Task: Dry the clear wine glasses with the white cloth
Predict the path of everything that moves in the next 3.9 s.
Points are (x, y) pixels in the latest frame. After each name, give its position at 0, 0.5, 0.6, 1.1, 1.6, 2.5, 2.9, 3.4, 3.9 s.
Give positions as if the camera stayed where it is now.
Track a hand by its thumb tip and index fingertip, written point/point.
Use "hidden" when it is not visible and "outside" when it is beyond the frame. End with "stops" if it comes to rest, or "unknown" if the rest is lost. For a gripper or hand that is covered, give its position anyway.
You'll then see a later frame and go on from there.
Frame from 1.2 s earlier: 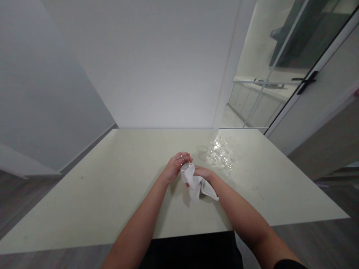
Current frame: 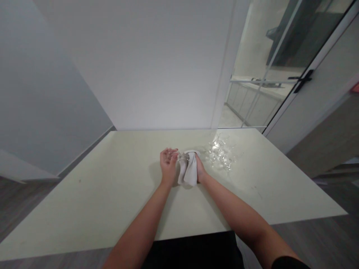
clear wine glass: (178, 157) (180, 161) (179, 161) (173, 159) (177, 159) (172, 164) stops
white cloth: (189, 168) (189, 172) (190, 171) (187, 161) (191, 167) (189, 179) (190, 179) (193, 169) (194, 168)
left hand: (176, 154)/(171, 151) (190, 164)/(176, 152) (189, 163)/(176, 152) (179, 158)/(175, 147) (184, 168)/(192, 156) (191, 167)/(183, 161) (192, 168)/(183, 160) (190, 164)/(182, 168) (190, 165)/(181, 165)
right hand: (192, 153)/(185, 158) (188, 157)/(183, 160) (188, 157)/(184, 160) (194, 152)/(184, 153) (186, 163)/(186, 160) (185, 166)/(184, 167) (185, 165)/(183, 166) (185, 169)/(183, 165) (185, 167)/(185, 166)

